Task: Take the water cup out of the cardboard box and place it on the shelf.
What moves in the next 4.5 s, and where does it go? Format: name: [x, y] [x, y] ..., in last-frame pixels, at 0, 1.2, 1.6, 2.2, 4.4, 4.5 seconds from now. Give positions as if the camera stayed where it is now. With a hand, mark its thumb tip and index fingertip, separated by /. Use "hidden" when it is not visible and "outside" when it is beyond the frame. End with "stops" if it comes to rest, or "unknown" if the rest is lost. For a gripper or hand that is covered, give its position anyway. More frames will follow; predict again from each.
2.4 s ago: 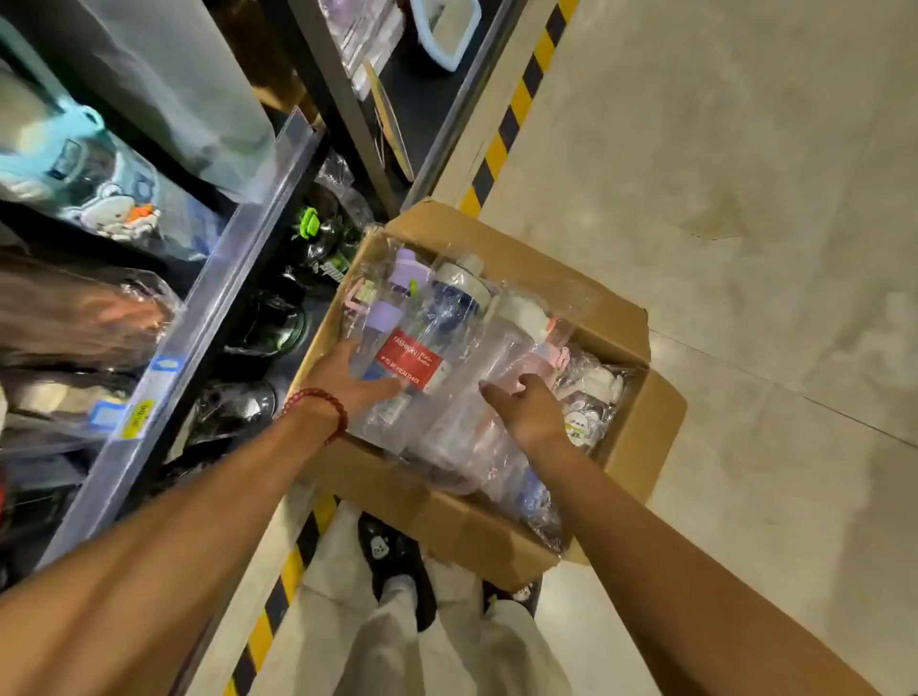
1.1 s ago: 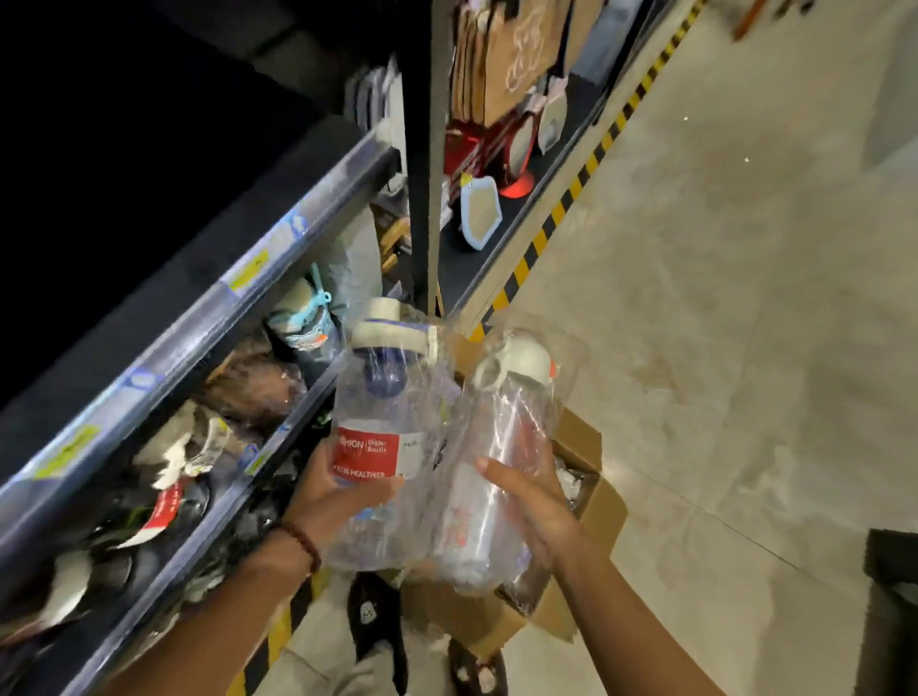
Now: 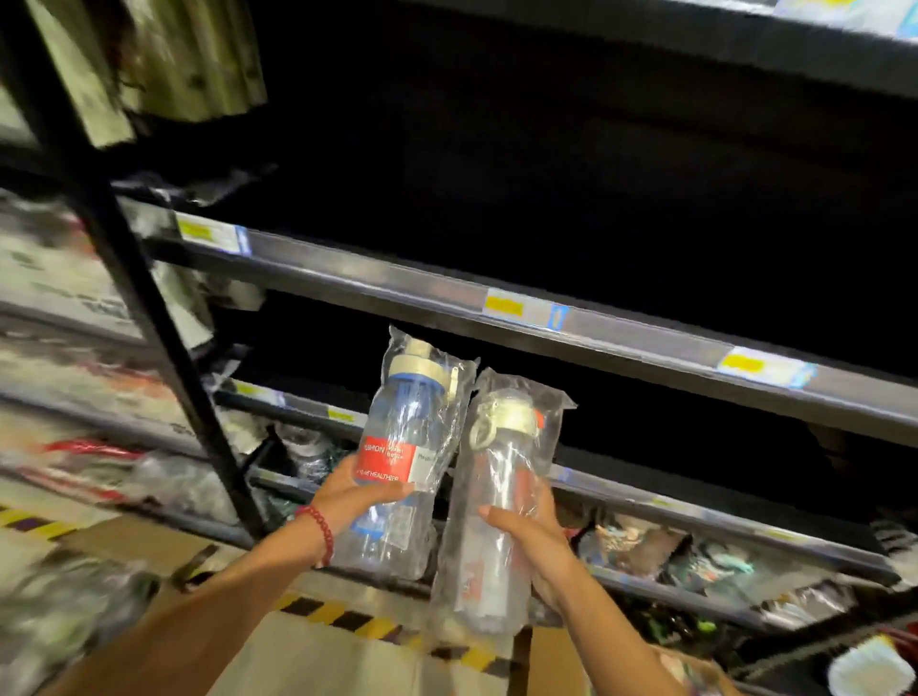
clear bottle with red label: [397, 452] [290, 331] [300, 327] [290, 328] [297, 314] [294, 316]
clear bottle with white lid and orange button: [495, 509] [381, 360] [397, 349] [357, 342] [357, 330] [353, 331]
left hand: [414, 497]/[396, 456] [305, 350]/[299, 337] [310, 348]/[305, 345] [302, 368]/[296, 350] [290, 320]/[286, 332] [274, 321]/[287, 326]
right hand: [476, 513]/[514, 465] [377, 355]/[376, 355] [368, 359]/[383, 353] [329, 369]/[341, 358] [333, 358]/[369, 342] [332, 360]/[371, 341]

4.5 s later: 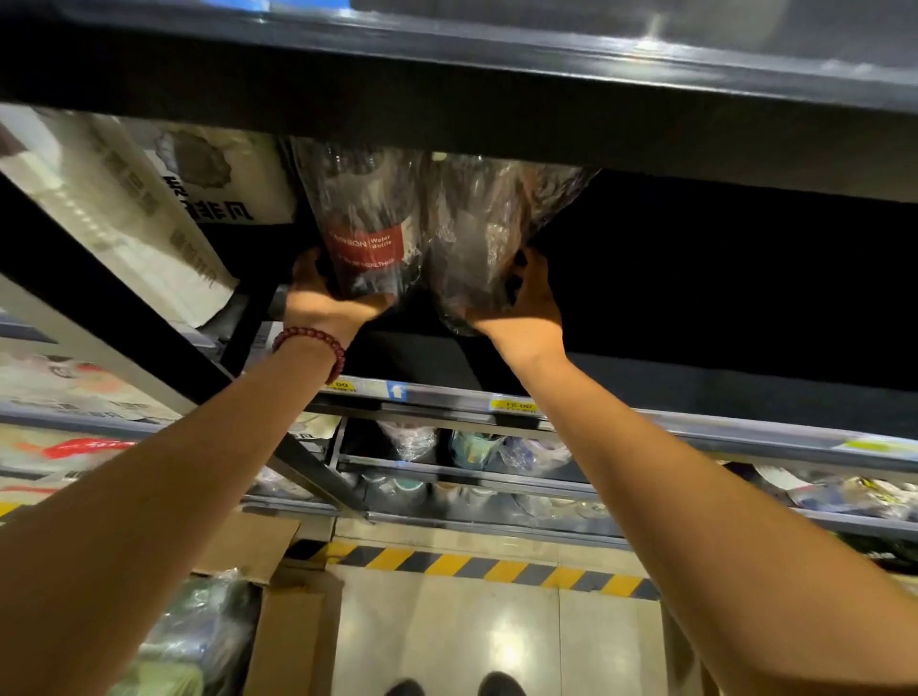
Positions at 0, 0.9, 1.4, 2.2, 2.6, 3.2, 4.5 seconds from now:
clear bottle with red label: [366, 225] hidden hidden hidden hidden hidden [383, 243]
clear bottle with white lid and orange button: [480, 238] hidden hidden hidden hidden hidden [499, 249]
left hand: [332, 244]/[354, 249] outside outside outside/[895, 672] outside/[886, 678] outside outside
right hand: [455, 301]/[511, 252] outside outside outside outside outside outside

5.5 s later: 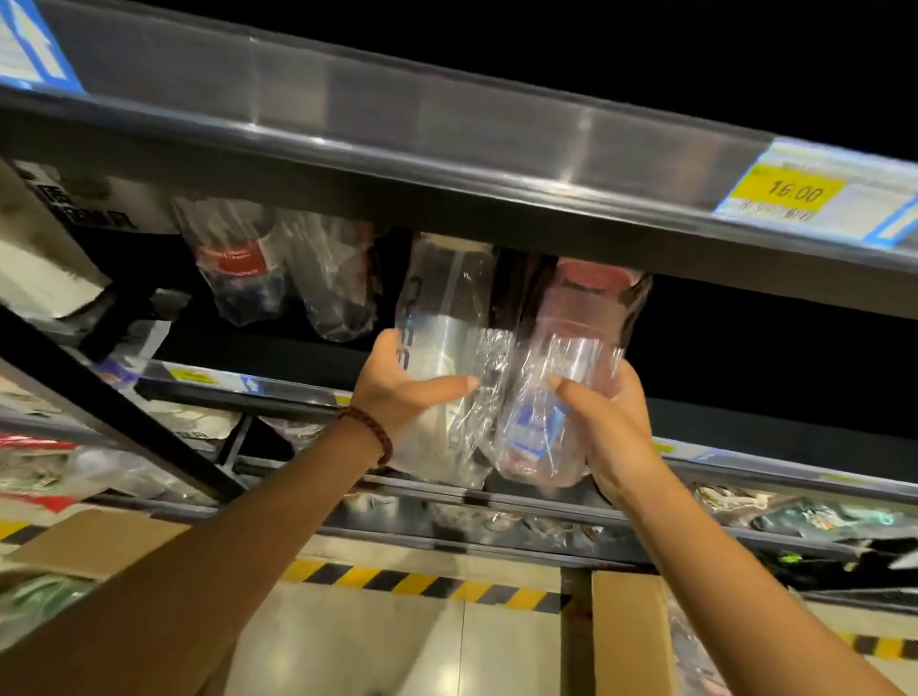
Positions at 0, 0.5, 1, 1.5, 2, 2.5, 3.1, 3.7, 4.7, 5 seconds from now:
clear CHEER bottle with grey lid: [440, 352] [446, 314] [450, 286] [449, 291] [442, 275] [436, 261] [442, 289] stops
pink bottle with blue lid button: [567, 366] [611, 327] [578, 322] [581, 324] [566, 300] [553, 279] [544, 307] stops
right hand: [543, 382]/[566, 356] [589, 323]/[602, 328] [526, 365]/[584, 336] [521, 394]/[574, 359] unknown

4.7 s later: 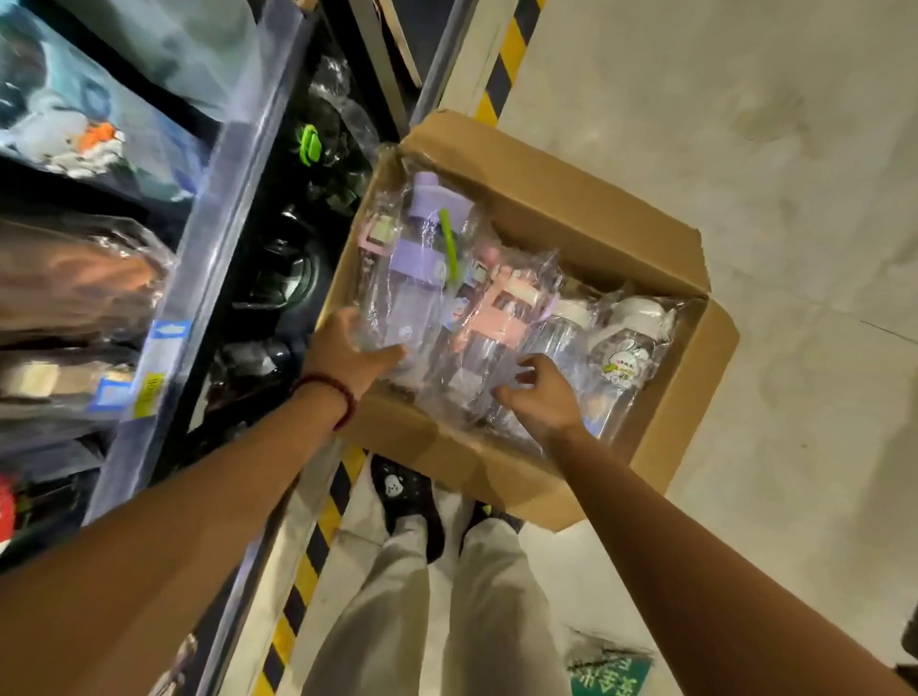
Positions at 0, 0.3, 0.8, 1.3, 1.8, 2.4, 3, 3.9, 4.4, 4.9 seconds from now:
purple bottle with green strap: [416, 276] [416, 276] [419, 277] [404, 292] [326, 254] hidden hidden hidden hidden hidden
left hand: [410, 345]/[362, 306] [418, 319]/[379, 297] [445, 332]/[402, 305] [429, 353]/[393, 314] [374, 357]/[324, 283] unknown
right hand: [492, 386]/[515, 359] [468, 353]/[498, 339] [452, 334]/[496, 337] [458, 348]/[463, 342] [468, 353]/[497, 306] unknown

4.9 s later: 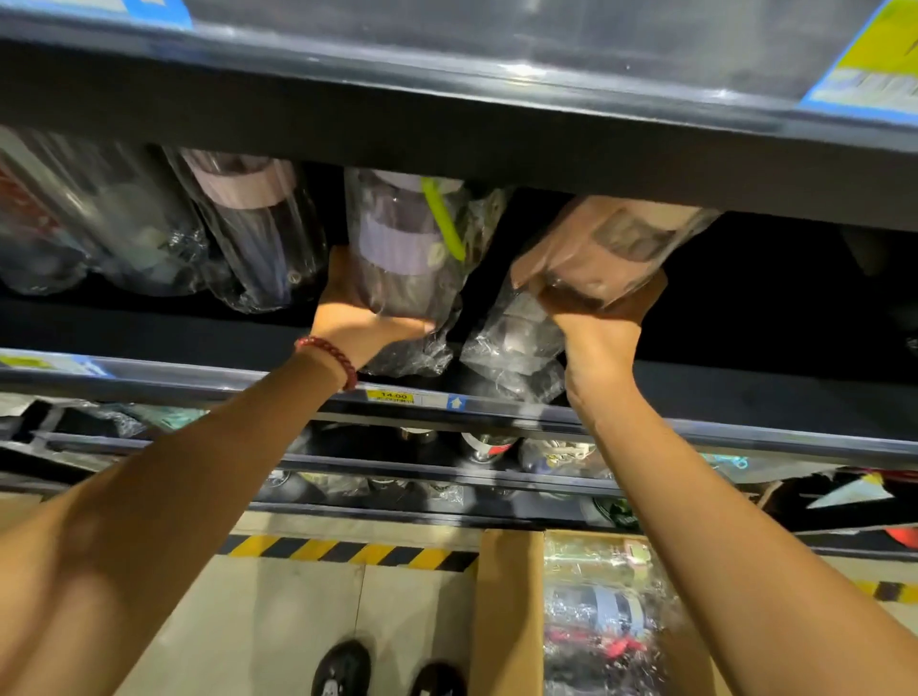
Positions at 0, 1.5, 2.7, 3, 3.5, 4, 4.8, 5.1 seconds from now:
purple bottle with green strap: [406, 261] [380, 226] [388, 259] stops
clear bottle with peach band and strap: [567, 284] [506, 234] [488, 288] stops
left hand: [433, 318]/[390, 300] [398, 292]/[346, 230] outside/[687, 577] outside outside outside outside/[587, 680] outside
right hand: [534, 289]/[579, 272] [464, 295]/[518, 274] outside outside outside outside outside outside

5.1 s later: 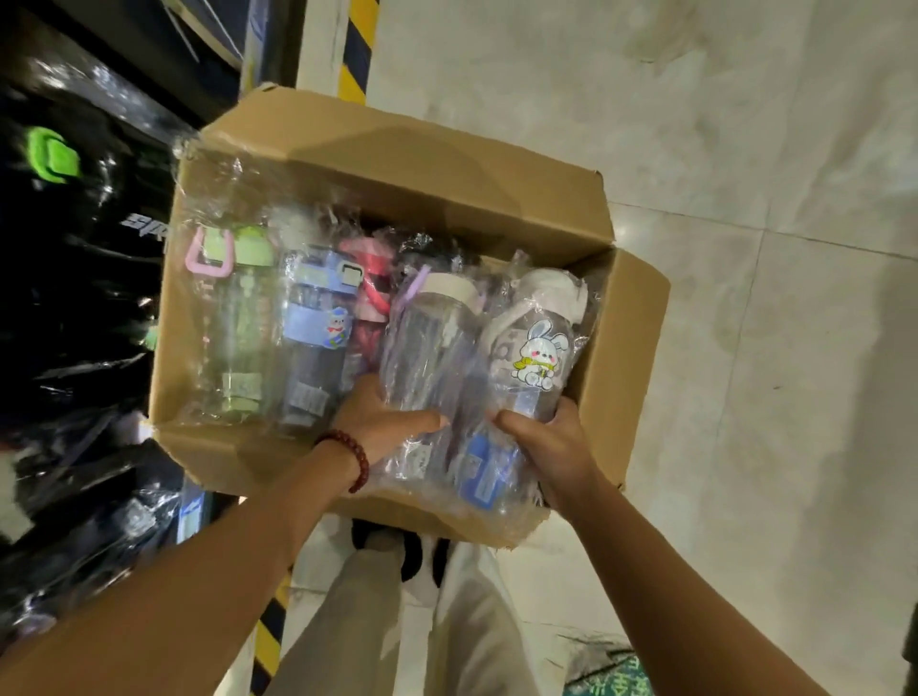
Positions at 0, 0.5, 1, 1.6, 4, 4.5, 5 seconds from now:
clear bottle with cream lid and lilac loop: [423, 376] [46, 216] hidden hidden hidden hidden hidden
clear bottle with rabbit picture: [522, 387] [474, 296] hidden hidden hidden hidden hidden
left hand: [453, 416]/[407, 388] [61, 350]/outside unknown
right hand: [481, 406]/[513, 397] [347, 415]/[459, 275] unknown

